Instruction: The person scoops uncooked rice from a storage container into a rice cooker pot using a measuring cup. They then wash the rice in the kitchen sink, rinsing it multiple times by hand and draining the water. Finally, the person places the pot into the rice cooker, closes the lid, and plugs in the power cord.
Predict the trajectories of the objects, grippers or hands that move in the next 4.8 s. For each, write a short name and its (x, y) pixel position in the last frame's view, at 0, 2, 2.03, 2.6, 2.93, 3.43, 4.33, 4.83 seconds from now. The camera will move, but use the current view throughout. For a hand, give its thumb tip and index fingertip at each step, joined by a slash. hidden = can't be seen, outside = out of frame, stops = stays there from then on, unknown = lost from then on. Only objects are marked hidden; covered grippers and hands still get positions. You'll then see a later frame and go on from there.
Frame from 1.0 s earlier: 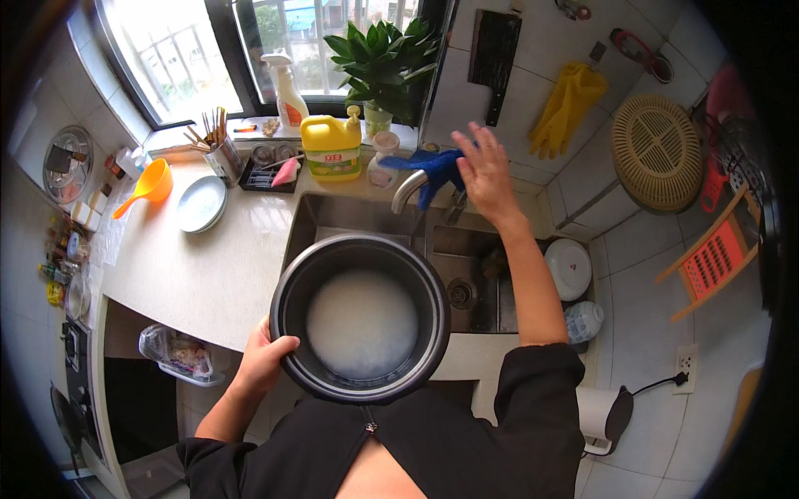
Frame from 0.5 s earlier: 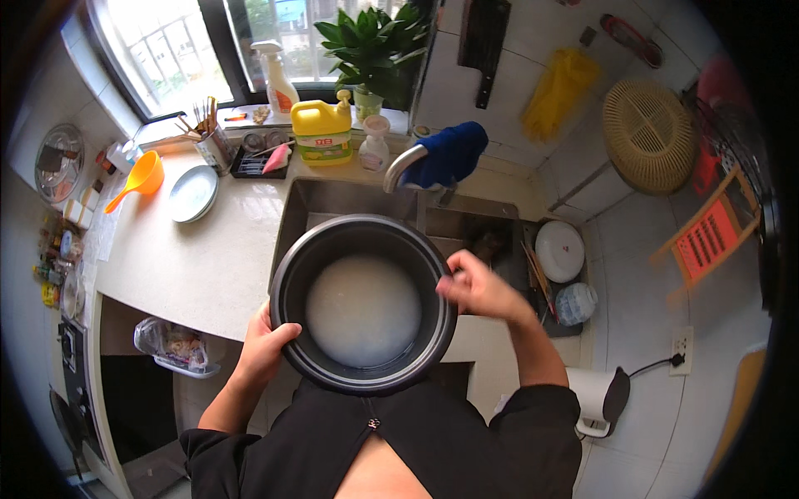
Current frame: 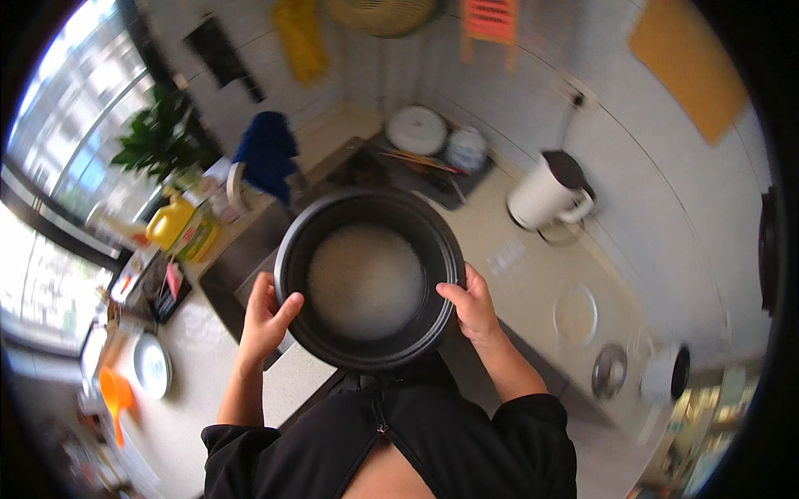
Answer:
black rice cooker inner pot with rice: (370, 279) (695, 384) (695, 382) (674, 371) (667, 373) stops
steel lid with white knob: (611, 371) (611, 371) (611, 371) (611, 371) (611, 371) (610, 372) (633, 351) (636, 350)
left hand: (298, 296)/(289, 289) (700, 359)/(694, 361) (699, 358)/(693, 360) (671, 361)/(664, 362) (664, 363)/(657, 363) (617, 370)/(621, 359) (636, 357)/(641, 345) (640, 355)/(644, 342)
right hand: (440, 285)/(439, 270) (697, 412)/(696, 407) (697, 409)/(696, 405) (679, 391)/(677, 397) (676, 390)/(673, 398) (679, 408)/(676, 412) (657, 374)/(655, 365) (658, 380)/(655, 374)

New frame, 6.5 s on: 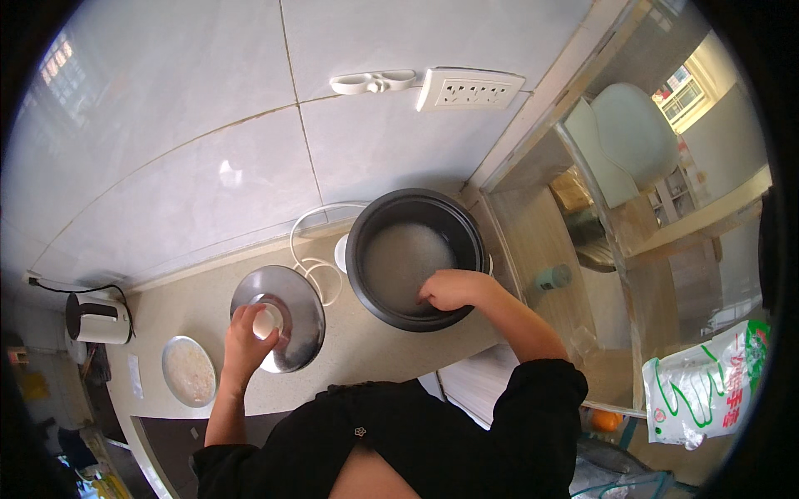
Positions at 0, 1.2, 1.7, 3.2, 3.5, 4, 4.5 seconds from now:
steel lid with white knob: (273, 319) (277, 319) (277, 319) (422, 258) stops
white power cord with plug: (307, 261) (307, 261) (307, 261) (307, 261) (307, 261) (307, 261) (298, 242)
left hand: (273, 330)/(262, 308) (276, 329)/(265, 307) (275, 328)/(266, 308) (435, 262)/(437, 236) (401, 242)/(398, 223) (307, 241)/(306, 238) (335, 219)/(337, 206)
right hand: (435, 294)/(419, 294) (433, 273)/(424, 263) (429, 277)/(423, 270) (547, 302)/(546, 319) (525, 300)/(527, 319) (496, 296)/(485, 315) (488, 301)/(485, 317)

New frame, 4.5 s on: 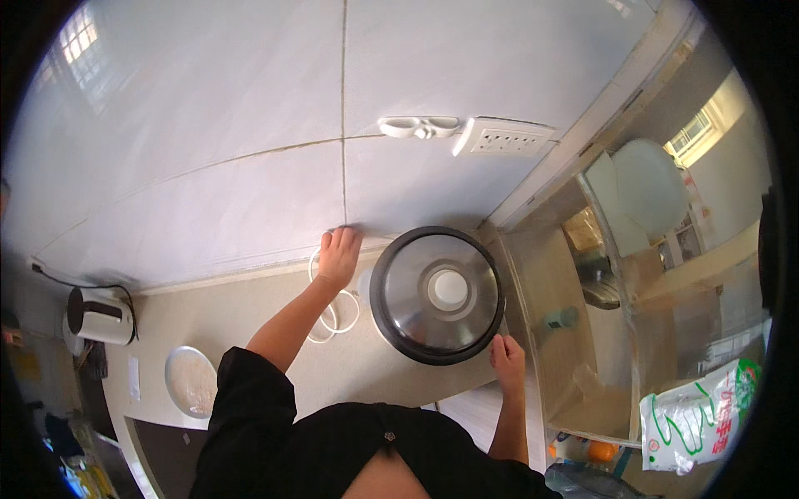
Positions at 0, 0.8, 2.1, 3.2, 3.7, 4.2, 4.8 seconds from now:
white power cord with plug: (320, 269) (350, 246) (467, 221) (411, 232) (405, 238) (420, 232) (420, 232)
left hand: (355, 248)/(358, 235) (338, 249)/(334, 245) (455, 213)/(454, 207) (523, 167)/(511, 184) (519, 162)/(510, 181) (399, 209)/(402, 225) (374, 338)/(366, 307)
right hand: (498, 337)/(494, 352) (430, 260)/(416, 268) (511, 195)/(506, 188) (526, 165)/(509, 169) (522, 159)/(511, 173) (539, 216)/(531, 222) (421, 377)/(419, 356)

